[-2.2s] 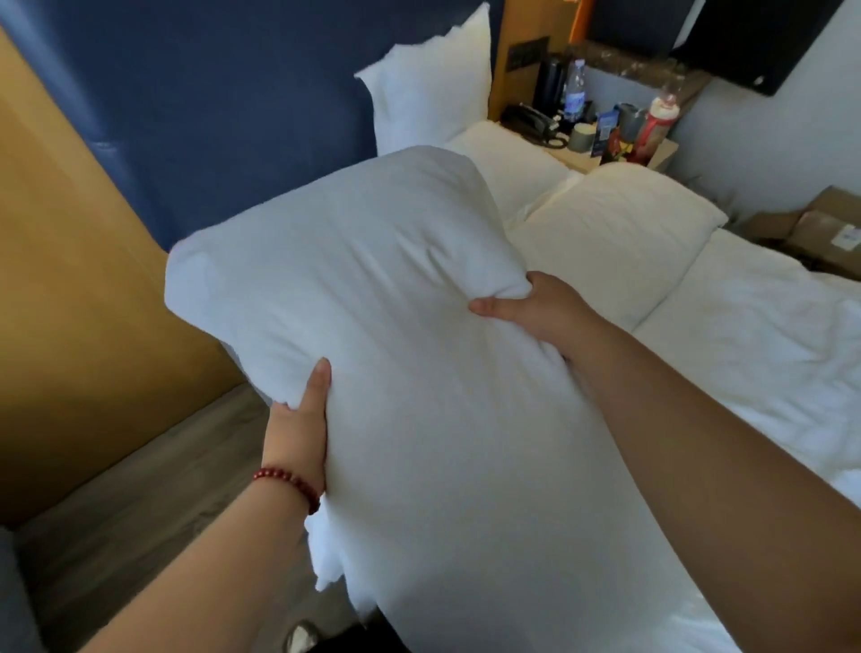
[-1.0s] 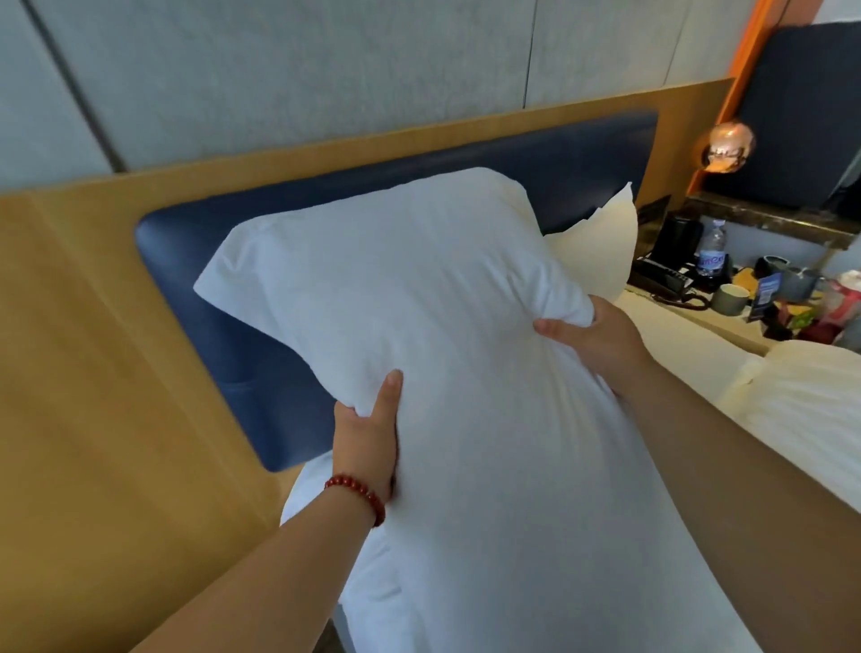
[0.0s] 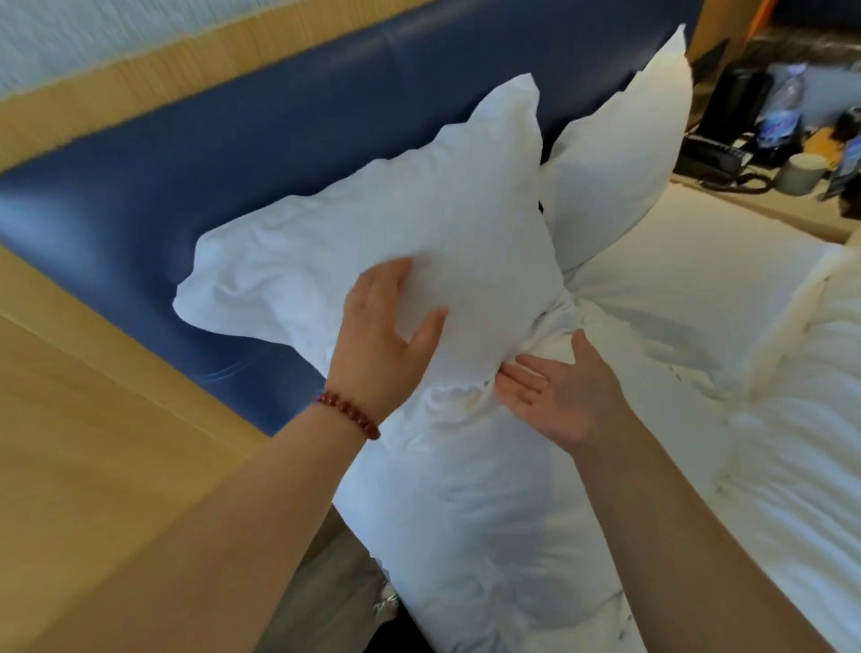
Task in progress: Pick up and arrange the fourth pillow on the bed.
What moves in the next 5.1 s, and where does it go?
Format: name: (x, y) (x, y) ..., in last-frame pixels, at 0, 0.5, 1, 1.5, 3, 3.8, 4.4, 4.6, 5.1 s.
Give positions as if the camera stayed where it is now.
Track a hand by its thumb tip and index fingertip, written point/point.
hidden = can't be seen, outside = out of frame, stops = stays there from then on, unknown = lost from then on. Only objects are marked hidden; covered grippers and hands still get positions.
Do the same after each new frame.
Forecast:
white pillow: (464, 364) (456, 363) (431, 374) (444, 369) (497, 345) (459, 358) (434, 382) (434, 382) (450, 394)
left hand: (439, 310)/(409, 264) (425, 303)/(399, 247) (414, 304)/(397, 256) (418, 326)/(401, 276) (491, 282)/(465, 237) (412, 312)/(387, 271) (364, 472)/(386, 449) (374, 496)/(379, 498) (422, 492)/(423, 500)
right hand: (566, 329)/(509, 360) (534, 358)/(463, 367) (424, 455)/(436, 414) (444, 462)/(448, 410) (520, 339)/(514, 320) (420, 445)/(429, 406) (397, 555)/(428, 522) (424, 575)/(456, 565) (474, 570)/(469, 564)

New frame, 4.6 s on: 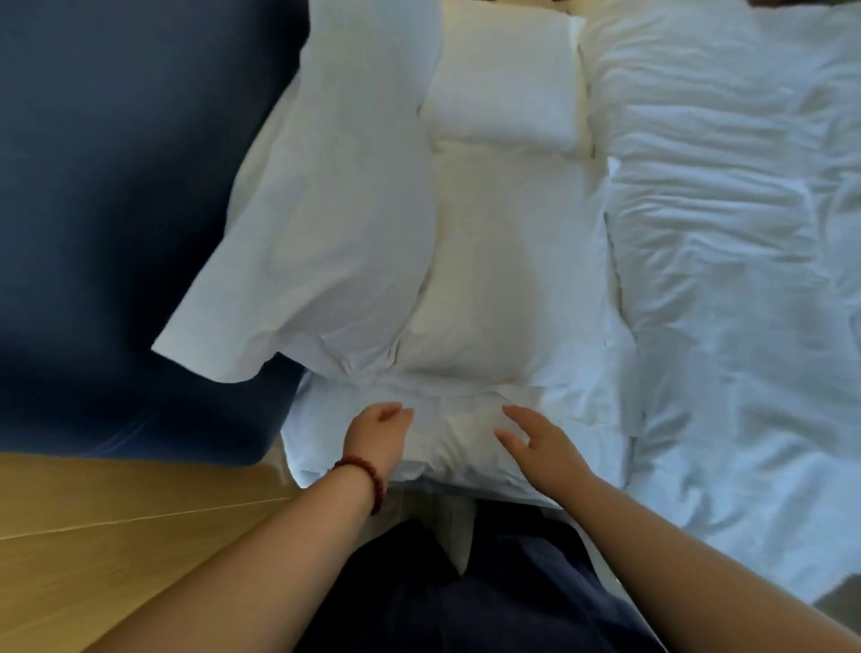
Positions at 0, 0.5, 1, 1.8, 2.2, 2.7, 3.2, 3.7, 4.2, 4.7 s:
white pillow: (410, 256) (415, 267) (415, 263) (411, 271) (407, 277) (395, 267) (399, 206) (398, 210) (414, 198) (415, 179)
left hand: (410, 409)/(411, 410) (434, 381)/(437, 388) (425, 398)/(425, 400) (338, 361)/(333, 367) (332, 382)/(331, 389) (295, 365)/(275, 346) (136, 348)/(157, 351) (138, 359)/(180, 382) (233, 202)/(226, 183) (308, 92)/(278, 98)
right hand: (498, 427)/(506, 405) (520, 397)/(507, 401) (529, 423)/(516, 417) (445, 377)/(450, 381) (433, 389)/(433, 398) (404, 346)/(396, 358) (244, 322)/(197, 276) (296, 99)/(282, 87) (307, 64)/(290, 46) (330, 4)/outside

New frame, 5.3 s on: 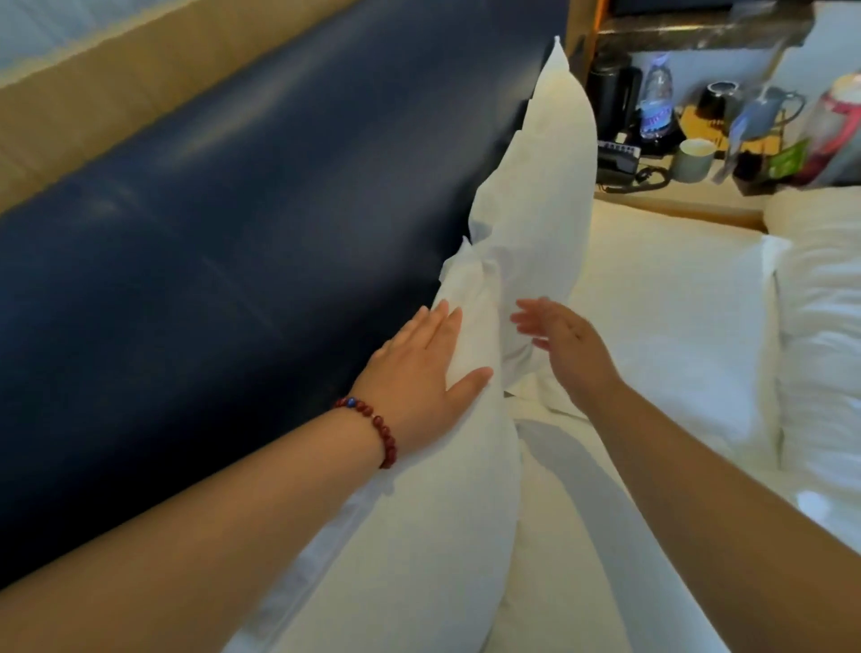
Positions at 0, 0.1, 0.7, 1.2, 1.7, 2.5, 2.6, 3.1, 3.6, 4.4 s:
white pillow: (484, 518) (488, 521) (484, 527) (493, 522) (476, 590) (486, 556) (490, 553) (479, 577) (496, 615) (490, 648)
left hand: (485, 366)/(456, 300) (476, 374)/(449, 306) (465, 398)/(439, 335) (461, 396)/(437, 336) (610, 461)/(577, 397) (693, 595)/(654, 512) (680, 592)/(648, 513) outside/(669, 580) outside/(684, 628) outside
right hand: (541, 300)/(514, 306) (537, 342)/(516, 350) (506, 415)/(514, 428) (556, 388)/(556, 397) (641, 456)/(654, 464) (787, 579)/(831, 590) (779, 578)/(775, 592) outside outside outside

